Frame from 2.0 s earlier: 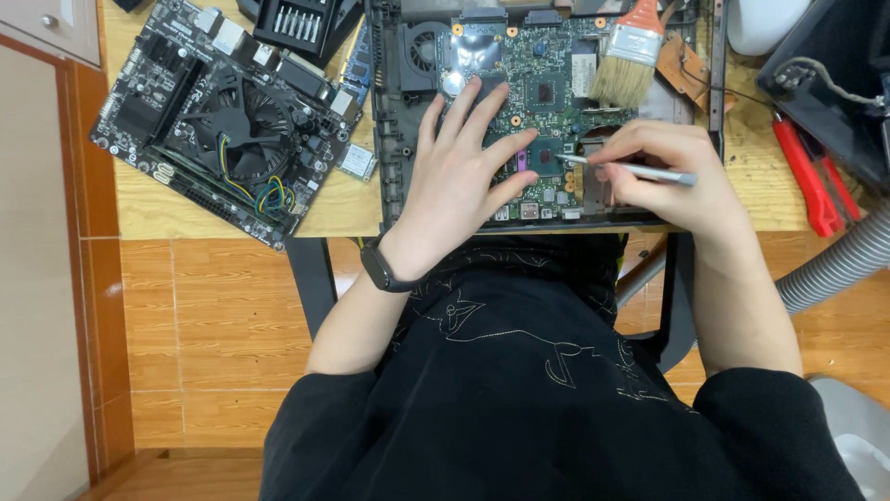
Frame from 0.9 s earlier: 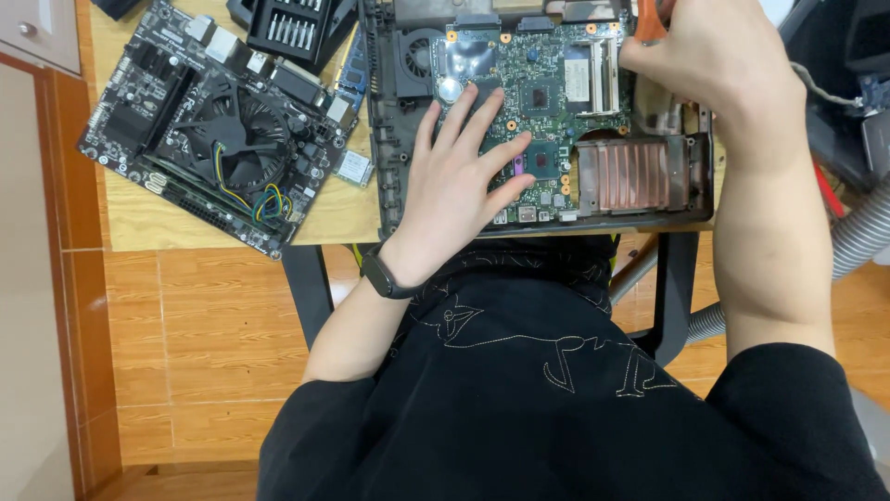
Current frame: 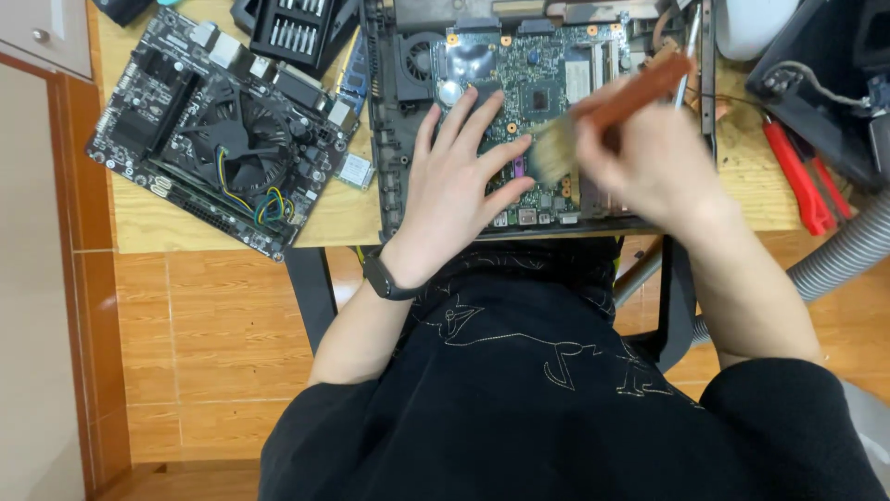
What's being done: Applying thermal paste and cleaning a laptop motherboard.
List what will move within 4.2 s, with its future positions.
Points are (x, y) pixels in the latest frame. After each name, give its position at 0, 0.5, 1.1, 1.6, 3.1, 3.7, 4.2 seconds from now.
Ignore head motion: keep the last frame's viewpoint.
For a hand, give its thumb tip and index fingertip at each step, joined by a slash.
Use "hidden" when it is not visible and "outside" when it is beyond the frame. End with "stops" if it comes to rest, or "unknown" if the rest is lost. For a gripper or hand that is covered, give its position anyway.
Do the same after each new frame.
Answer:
orange-handled paintbrush: (605, 114) (611, 87) (625, 123) (633, 106) (633, 109) (665, 53) (728, 76)
right hand: (584, 123)/(584, 107) (580, 112)/(581, 101) (569, 137)/(573, 119) (587, 118)/(591, 104) (608, 112)/(614, 87) (631, 60)/(634, 41) (691, 75)/(694, 64)

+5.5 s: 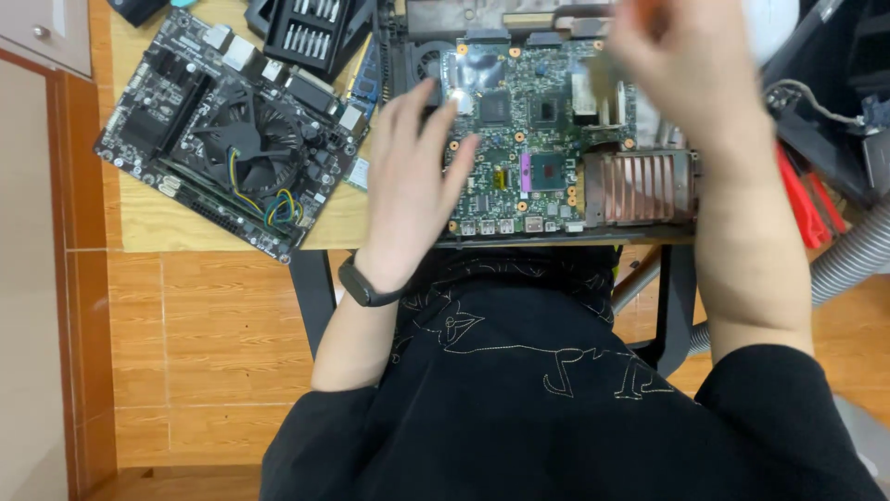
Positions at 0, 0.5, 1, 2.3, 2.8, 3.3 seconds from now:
orange-handled paintbrush: (629, 35) (687, 55) (593, 67) (525, 92) stops
gray vacuum hose with nozzle: (851, 253) (851, 253) (851, 253) hidden hidden (738, 165)
left hand: (479, 143)/(458, 102) (477, 153)/(448, 105) (483, 162)/(461, 113) (537, 131)/(523, 51) (567, 131)/(560, 37) (636, 104)/(637, 75)
right hand: (622, 24)/(626, 28) (715, 34)/(699, 40) (598, 42)/(595, 44) unknown

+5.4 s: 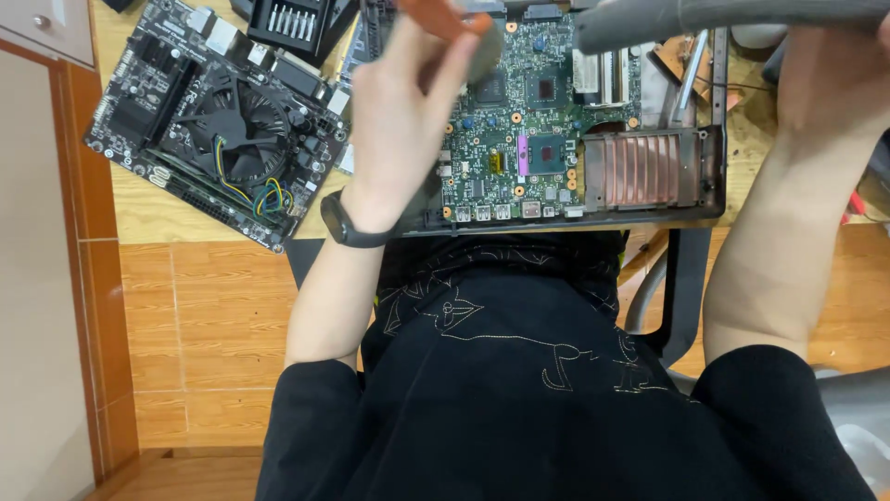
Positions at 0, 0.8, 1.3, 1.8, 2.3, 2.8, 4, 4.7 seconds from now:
orange-handled paintbrush: (456, 25) (503, 17) (465, 20) (479, 35) (498, 25) (518, 58) (582, 62) (582, 73)
gray vacuum hose with nozzle: (737, 11) (748, 16) (763, 26) (773, 13) (778, 11) (789, 14) (800, 11) (801, 13)
left hand: (468, 42)/(454, 17) (503, 13)/outside (472, 25)/(455, 0) (489, 52)/(475, 12) (505, 57)/(504, 17) (522, 79)/(528, 40) (566, 87)/(584, 57) (562, 102)/(583, 68)
right hand: outside (869, 43)/(869, 14) (858, 61)/(859, 33) (878, 40)/(877, 12) (884, 34)/(880, 15) outside (887, 52)/outside (883, 57)/outside

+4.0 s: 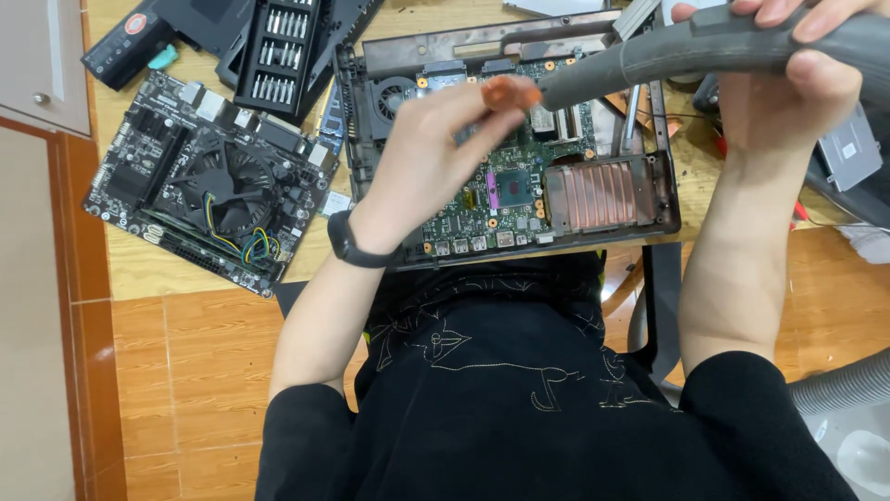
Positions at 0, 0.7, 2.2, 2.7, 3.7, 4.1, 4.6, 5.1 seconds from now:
orange-handled paintbrush: (515, 97) (516, 108) (461, 96) (462, 101) (464, 106) (465, 110) (483, 129) (488, 140)
gray vacuum hose with nozzle: (723, 39) (722, 41) (711, 51) (703, 54) (695, 57) (691, 62) (695, 64) (700, 54)
left hand: (522, 118)/(535, 92) (522, 132)/(538, 101) (474, 113)/(475, 77) (472, 118)/(472, 91) (477, 124)/(483, 89) (474, 120)/(479, 82) (491, 151)/(498, 122) (479, 153)/(505, 112)
right hand: (802, 67)/(806, 37) (798, 72)/(809, 36) (784, 76)/(793, 38) (766, 80)/(773, 47) (765, 83)/(769, 51) (749, 88)/(760, 55) (756, 89)/(764, 56) (768, 83)/(773, 52)

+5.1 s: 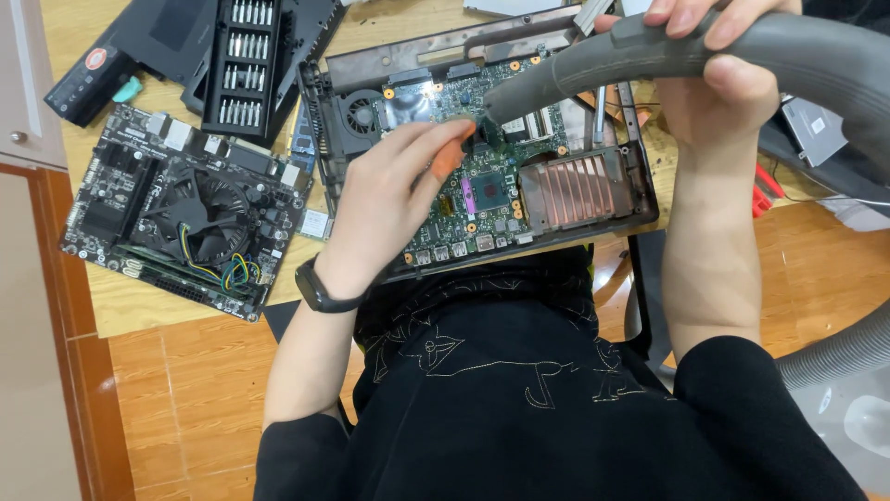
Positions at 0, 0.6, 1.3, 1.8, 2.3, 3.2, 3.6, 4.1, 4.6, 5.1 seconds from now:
orange-handled paintbrush: (452, 149) (459, 171) (463, 161) (463, 161) (463, 161) (463, 161) (463, 166) (409, 105) (436, 92) (495, 93)
gray vacuum hose with nozzle: (648, 47) (621, 71) (577, 223) (566, 219) (546, 181) (710, 88) (718, 71) (653, 93) (670, 83) (713, 90)
metal bracket with small blue circuit board: (812, 127) (824, 108) (831, 96) (851, 87) hidden hidden hidden hidden hidden hidden
left hand: (446, 162)/(465, 120) (468, 174)/(482, 123) (514, 190)/(524, 146) (509, 198)/(523, 152) (492, 184)/(499, 125) (483, 277)/(495, 204) (490, 248)/(500, 197) (414, 117)/(417, 89) (446, 104)/(455, 70) (496, 105)/(513, 74)
right hand: (716, 71)/(718, 39) (658, 105)/(656, 77) (819, 125)/(869, 89) (828, 139)/(881, 103) unknown

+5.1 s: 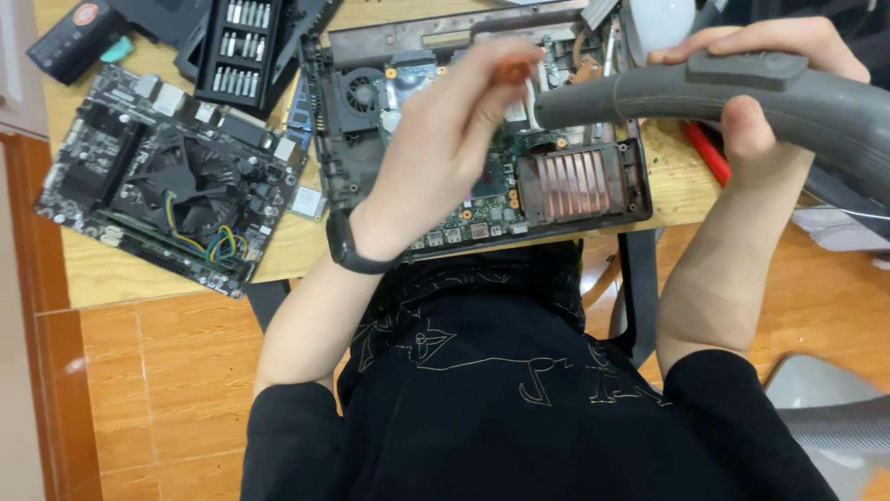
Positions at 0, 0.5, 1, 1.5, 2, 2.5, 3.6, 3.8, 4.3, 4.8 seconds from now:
orange-handled paintbrush: (516, 77) (531, 97) (472, 92) (441, 93) (423, 52) (434, 100) (425, 143) (425, 148) (416, 99) (392, 77)
gray vacuum hose with nozzle: (734, 88) (727, 79) (729, 82) (655, 74) (651, 56) (655, 71) (657, 75) (645, 79) stops
left hand: (517, 89)/(537, 58) (532, 69)/(544, 37) (471, 74)/(480, 57) (436, 75)/(428, 45) (425, 62)/(409, 22) (440, 104)/(434, 64) (425, 146)/(416, 89) (424, 142)/(423, 91) (423, 108)/(416, 54) (398, 85)/(385, 44)
right hand: (726, 113)/(723, 47) (707, 93)/(709, 36) (711, 109)/(716, 46) (625, 93)/(634, 40) (630, 80)/(651, 11) (624, 97)/(621, 36) (637, 109)/(637, 39) (623, 112)/(621, 47) (630, 117)/(621, 49) (614, 114)/(611, 50)

